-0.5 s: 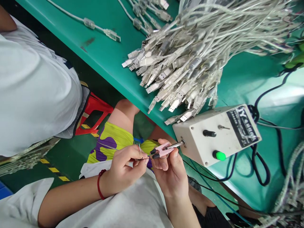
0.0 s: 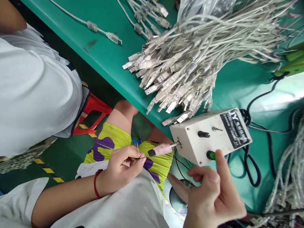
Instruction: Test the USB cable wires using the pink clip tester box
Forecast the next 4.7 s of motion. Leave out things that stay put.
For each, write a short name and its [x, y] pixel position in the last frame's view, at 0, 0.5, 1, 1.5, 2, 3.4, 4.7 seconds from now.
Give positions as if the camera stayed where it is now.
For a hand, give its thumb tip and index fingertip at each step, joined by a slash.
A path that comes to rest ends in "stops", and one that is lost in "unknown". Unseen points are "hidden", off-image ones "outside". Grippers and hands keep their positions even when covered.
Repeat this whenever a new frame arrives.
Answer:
grey USB cable with stripped wires: [129, 160] [124, 170] [133, 181] [129, 167] [131, 157] [125, 163] [134, 172]
left hand: [143, 157]/[141, 161] [139, 166]/[137, 171] [143, 183]/[145, 186] [139, 167]/[137, 169] [142, 157]/[139, 159] [138, 165]/[129, 161] [144, 173]/[144, 177]

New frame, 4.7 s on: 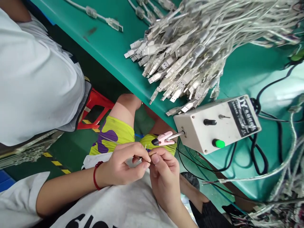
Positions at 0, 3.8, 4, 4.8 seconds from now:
grey USB cable with stripped wires: hidden hidden outside [175, 172]

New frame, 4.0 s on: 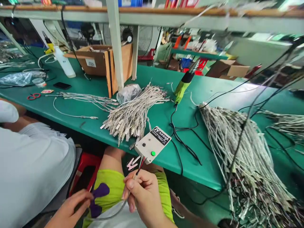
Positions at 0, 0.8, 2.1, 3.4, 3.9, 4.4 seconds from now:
grey USB cable with stripped wires: [126, 199] [130, 178] [115, 191] [115, 184] [114, 183] [110, 189]
left hand: [96, 198]/[95, 202] [132, 176]/[132, 180] [123, 188]/[122, 189] [123, 177]/[122, 179] [122, 177]/[121, 180] [119, 184]/[116, 185]
right hand: [124, 189]/[123, 188] [125, 186]/[128, 202] [123, 181]/[124, 183] [132, 159]/[128, 163] [154, 162]/[154, 154] [131, 183]/[129, 183]

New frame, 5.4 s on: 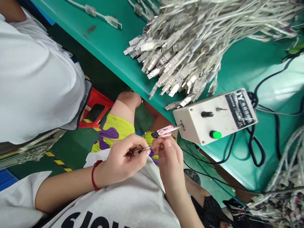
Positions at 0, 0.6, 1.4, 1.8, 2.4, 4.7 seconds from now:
grey USB cable with stripped wires: [136, 152] [136, 140] [136, 142] [129, 146] [137, 156] [131, 146]
left hand: [148, 150]/[146, 152] [147, 138]/[144, 139] [148, 139]/[144, 140] [142, 144]/[138, 146] [148, 157]/[145, 156] [141, 143]/[139, 146]
right hand: [165, 138]/[153, 138] [172, 125]/[161, 124] [220, 147]/[210, 133] [168, 153]/[165, 149] [147, 151]/[146, 151] [159, 153]/[154, 149]

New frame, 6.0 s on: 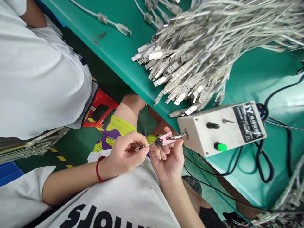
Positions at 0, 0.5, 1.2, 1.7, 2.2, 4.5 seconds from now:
grey USB cable with stripped wires: [137, 149] [138, 147] [138, 149] [135, 157] [144, 160] [133, 149]
left hand: [149, 148]/[146, 148] [152, 146]/[148, 148] [148, 146]/[148, 149] [145, 154]/[146, 158] [151, 163]/[152, 163] [147, 148]/[145, 149]
right hand: [181, 135]/[165, 129] [178, 132]/[165, 130] [207, 150]/[213, 135] [158, 159]/[152, 156] [157, 155]/[153, 155] unknown

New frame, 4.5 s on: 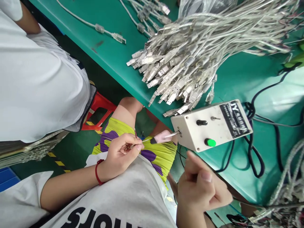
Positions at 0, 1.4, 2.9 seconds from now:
grey USB cable with stripped wires: [128, 147] [134, 143] [132, 160]
left hand: [142, 146]/[140, 147] [145, 140]/[144, 142] [144, 158]/[143, 161]

